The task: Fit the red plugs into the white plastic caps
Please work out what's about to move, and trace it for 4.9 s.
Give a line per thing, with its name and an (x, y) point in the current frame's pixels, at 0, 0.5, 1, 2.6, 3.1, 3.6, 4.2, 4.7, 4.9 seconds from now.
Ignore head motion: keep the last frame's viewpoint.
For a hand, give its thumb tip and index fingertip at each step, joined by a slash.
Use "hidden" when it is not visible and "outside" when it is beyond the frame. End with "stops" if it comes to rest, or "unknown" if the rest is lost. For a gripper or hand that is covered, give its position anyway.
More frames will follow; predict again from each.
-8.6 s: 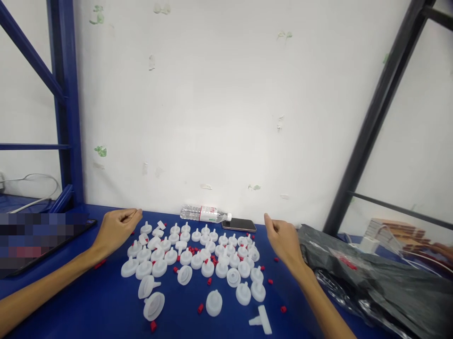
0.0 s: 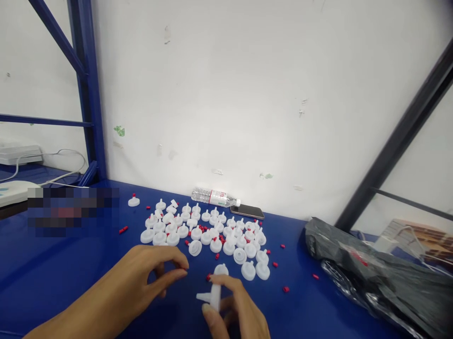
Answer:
white plastic nozzle cap: hidden (191, 250) (194, 252) hidden hidden hidden (120, 222) stops
white plastic nozzle cap: (163, 250) (163, 250) (163, 250) (163, 250) (163, 250) (163, 250) (166, 252) (199, 255) (213, 244)
small red plug: (186, 270) (177, 249) hidden hidden hidden hidden (115, 214) stops
left hand: (188, 267)/(186, 274) (180, 245)/(182, 248) (187, 253)/(191, 255) unknown

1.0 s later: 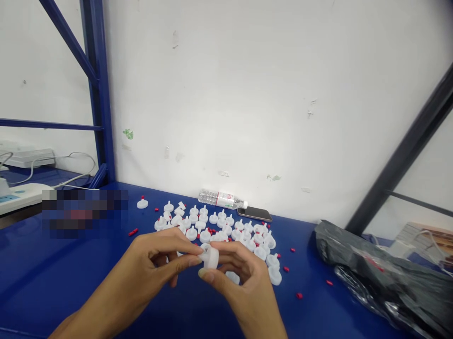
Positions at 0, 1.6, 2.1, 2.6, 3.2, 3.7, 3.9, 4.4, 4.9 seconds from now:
white plastic nozzle cap: (210, 257) hidden hidden hidden (137, 226) stops
white plastic nozzle cap: (174, 253) (174, 253) (174, 253) (174, 253) (176, 255) (213, 260) (227, 248) (227, 253) (218, 263)
small red plug: hidden hidden hidden hidden hidden hidden (198, 255) (198, 253) (217, 258)

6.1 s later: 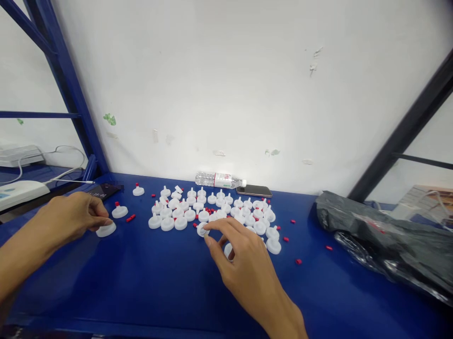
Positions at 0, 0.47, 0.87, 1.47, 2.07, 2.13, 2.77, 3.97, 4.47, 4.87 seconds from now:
white plastic nozzle cap: (202, 229) (202, 229) (202, 229) (204, 246) (195, 244) (194, 244) (193, 235) (89, 238) hidden hidden
small red plug: (129, 219) (129, 219) (129, 219) (152, 222) (182, 224) (184, 229) (189, 225) hidden hidden hidden
left hand: (111, 216)/(103, 226) (109, 216)/(105, 222) (133, 208)/(125, 212) (132, 215)/(129, 226) (185, 224)/(180, 225) (187, 224)/(183, 226) (189, 226)/(188, 222) (97, 225)/(89, 233) (125, 205)/(123, 211) unknown
right hand: (210, 239)/(200, 230) (213, 238)/(204, 231) (213, 236)/(205, 229) (206, 249)/(199, 233) (195, 252)/(190, 238) (195, 251)/(190, 238) (194, 250)/(196, 228) (207, 242)/(196, 240) stops

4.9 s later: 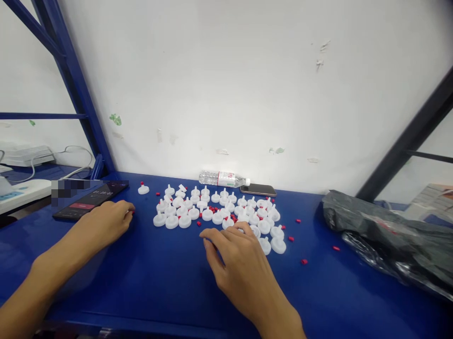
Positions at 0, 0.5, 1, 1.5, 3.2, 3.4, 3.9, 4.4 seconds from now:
white plastic nozzle cap: (159, 219) (159, 219) (159, 219) (165, 215) (138, 216) (140, 219) (140, 219) hidden
small red plug: (133, 213) (149, 211) (162, 209) (161, 206) hidden hidden hidden hidden
right hand: (209, 241)/(200, 240) (209, 240)/(199, 241) (209, 240)/(200, 241) (206, 240)/(197, 235) (208, 235)/(209, 203) (218, 232)/(209, 204) (262, 219)/(256, 215) (234, 249)/(230, 255)

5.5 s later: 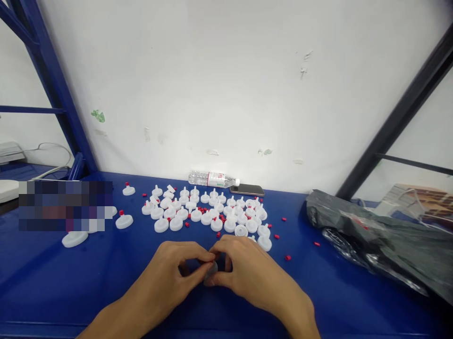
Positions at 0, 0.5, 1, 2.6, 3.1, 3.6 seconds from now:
white plastic nozzle cap: (211, 271) (193, 253) (109, 244) stops
white plastic nozzle cap: (250, 243) (250, 243) (250, 243) (218, 246) (217, 247) (215, 249)
small red plug: (214, 259) hidden hidden (106, 236) stops
small red plug: (187, 225) (187, 225) (187, 225) hidden hidden (191, 238)
left hand: (209, 263)/(219, 267) (191, 246)/(198, 250) (108, 232)/(103, 240) (181, 237)/(187, 229) (176, 236)/(180, 230) (195, 239)/(194, 237)
right hand: (208, 282)/(210, 270) (207, 287)/(201, 251) (208, 273)/(204, 251) (212, 255)/(218, 256) (211, 256)/(218, 258) (209, 261)/(217, 262)

